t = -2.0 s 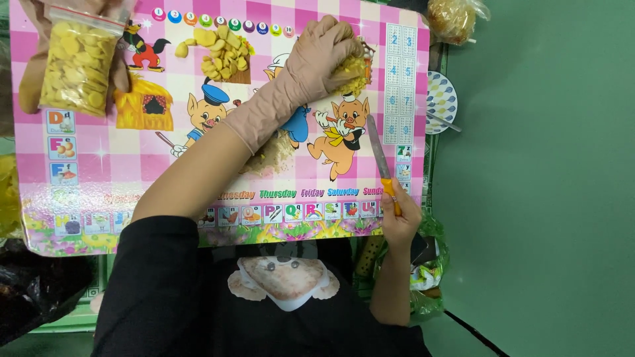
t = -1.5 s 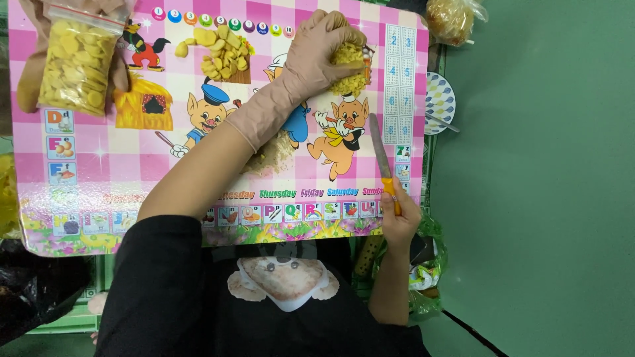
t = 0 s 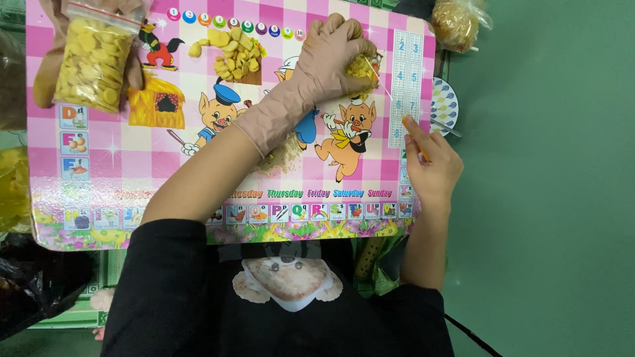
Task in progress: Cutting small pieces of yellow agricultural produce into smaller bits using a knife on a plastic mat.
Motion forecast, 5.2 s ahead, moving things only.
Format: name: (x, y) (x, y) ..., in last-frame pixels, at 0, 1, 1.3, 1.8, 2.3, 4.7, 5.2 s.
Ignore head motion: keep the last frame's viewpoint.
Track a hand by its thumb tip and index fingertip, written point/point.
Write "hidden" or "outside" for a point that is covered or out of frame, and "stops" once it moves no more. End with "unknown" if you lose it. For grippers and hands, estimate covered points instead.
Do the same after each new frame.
knife with orange handle: (400, 111) (414, 139) (412, 138) (411, 138) (410, 138) (340, 133) (340, 133)
left hand: (374, 87)/(372, 54) (276, 161)/(274, 152) (282, 150)/(270, 147) (274, 154)/(273, 152) (275, 155)/(278, 150) outside (44, 115)/(50, 93)
right hand: (409, 136)/(408, 119) (412, 171)/(421, 156) (410, 172)/(421, 157) (410, 174)/(421, 159) (409, 174)/(419, 159) (181, 136)/(174, 145) (422, 140)/(424, 130)

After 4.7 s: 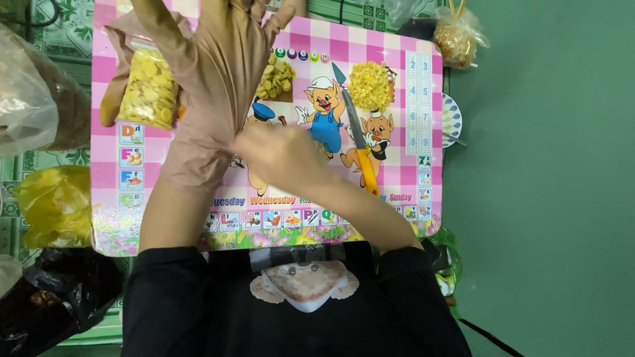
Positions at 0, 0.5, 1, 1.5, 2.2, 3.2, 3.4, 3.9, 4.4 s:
knife with orange handle: (360, 142) (360, 142) (360, 142) (360, 142) (359, 141) (355, 134) (356, 132) (342, 157) (339, 163)
small yellow produce piece: (238, 71) (238, 71) (238, 71) (238, 71) hidden (297, 153) (297, 153) (292, 158) (291, 157)
left hand: (144, 5)/outside (127, 128)/(132, 110) (79, 179)/(90, 149) (103, 171)/(76, 130) (239, 70)/(235, 46) (303, 167)/(294, 150) (299, 160)/(294, 150) (295, 166)/(283, 153) (299, 169)/(286, 148)
right hand: (241, 143)/(235, 151) (439, 145)/(440, 136) (439, 176)/(428, 183) (437, 174)/(434, 177) (361, 171)/(370, 159) (362, 157)/(366, 147) (366, 155)/(367, 145) (355, 159)/(356, 153) (347, 158)/(354, 159)

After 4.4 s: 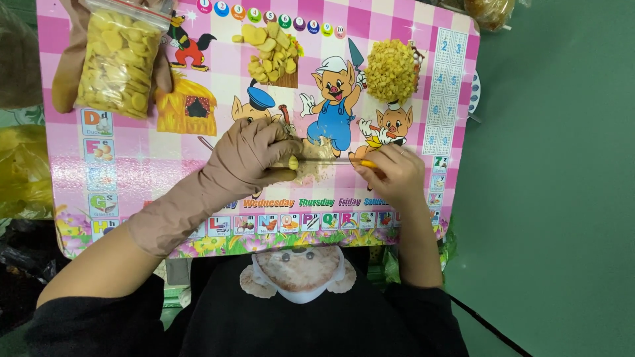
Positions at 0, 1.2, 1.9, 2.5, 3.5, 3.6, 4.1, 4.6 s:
knife with orange handle: (345, 163) (340, 163) (339, 163) (339, 158) (340, 153) (341, 150) (340, 147) (345, 145)
left hand: (301, 176)/(287, 151) (313, 203)/(310, 127) (313, 201)/(304, 124) (318, 194)/(307, 115) (321, 195)/(304, 106) (320, 196)/(304, 109) (321, 194)/(307, 110) (324, 191)/(310, 105)
right hand: (356, 164)/(364, 162) (352, 158)/(358, 162) (347, 153)/(354, 153) (353, 151)/(362, 155) (345, 151)/(363, 149) (346, 152)/(361, 144) (345, 150)/(357, 137) (353, 151)/(363, 136)

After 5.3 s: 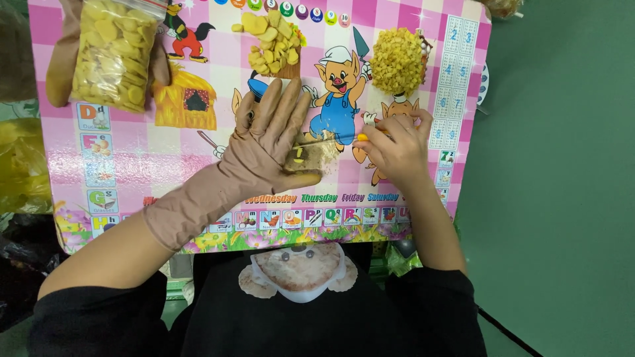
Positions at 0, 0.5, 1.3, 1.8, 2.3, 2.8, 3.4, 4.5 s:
knife with orange handle: (347, 138) (348, 139) (361, 133) (361, 133) (352, 134) (350, 137) (352, 142) (360, 134)
left hand: (327, 182)/(312, 96) (328, 180)/(310, 91) (318, 175)/(295, 136) (312, 167)/(286, 139) (310, 181)/(308, 116) (310, 179)/(307, 107) (315, 179)/(298, 96) (315, 180)/(307, 124)
right hand: (353, 141)/(364, 130) (353, 140)/(364, 130) (370, 134)/(380, 123) (371, 134)/(379, 123) (358, 135)/(367, 125) (358, 140)/(365, 127) (361, 143)/(368, 131) (373, 134)/(379, 123)

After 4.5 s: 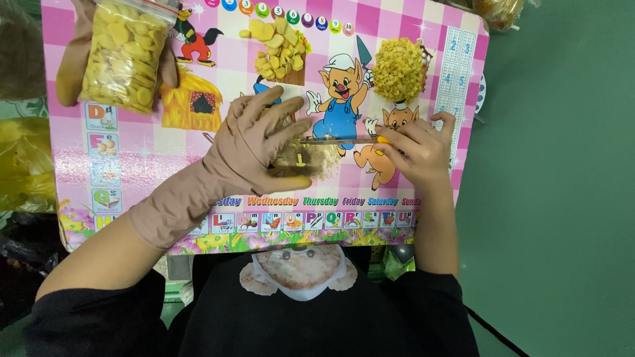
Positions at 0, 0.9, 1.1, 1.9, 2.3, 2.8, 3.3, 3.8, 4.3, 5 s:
knife with orange handle: (361, 140) (363, 156) (360, 165) (355, 173) (352, 158) (357, 161) (363, 160) (358, 181) (347, 188) (345, 185)
left hand: (317, 184)/(311, 129) (314, 188)/(313, 123) (311, 191)/(314, 123) (309, 192)/(313, 125) (308, 192)/(314, 124) (308, 191)/(312, 125) (310, 185)/(306, 117) (314, 182)/(305, 127) (311, 176)/(301, 131) (307, 186)/(307, 136)
right hand: (374, 140)/(380, 130) (377, 165)/(374, 153) (377, 172)/(368, 158) (369, 175)/(355, 164) (377, 166)/(365, 155) (373, 167)/(360, 157) (381, 172)/(372, 158) (372, 197)/(367, 182) (358, 208)/(352, 187) (358, 206)/(346, 185)

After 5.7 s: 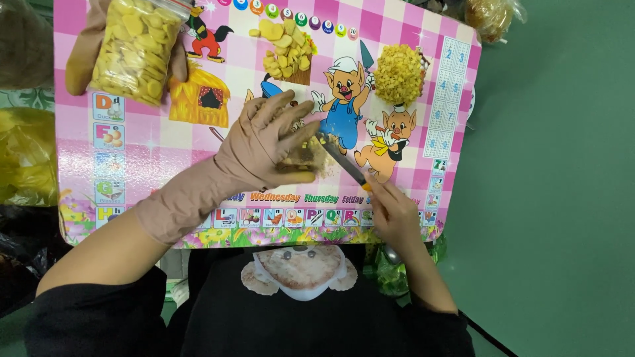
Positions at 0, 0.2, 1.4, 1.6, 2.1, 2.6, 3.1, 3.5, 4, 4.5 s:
knife with orange handle: (359, 178) (361, 175) (421, 147) (445, 124) (443, 117) (437, 128) (356, 165) (367, 165) (376, 157) (366, 157)
left hand: (319, 182)/(319, 126) (309, 161)/(312, 112) (394, 113)/(420, 51) (403, 93)/(428, 34) (417, 116)/(440, 66) (394, 111)/(409, 55) (312, 145)/(343, 76) (339, 138)/(362, 56) (312, 151)/(332, 75) (335, 127)/(351, 65)
right hand: (372, 195)/(363, 175) (372, 190)/(364, 171) (431, 167)/(428, 145) (453, 148)/(457, 123) (448, 143)/(453, 120) (444, 157)/(443, 144) (371, 183)/(366, 158) (380, 182)/(374, 158) (393, 175)/(388, 152) (381, 172)/(372, 149)

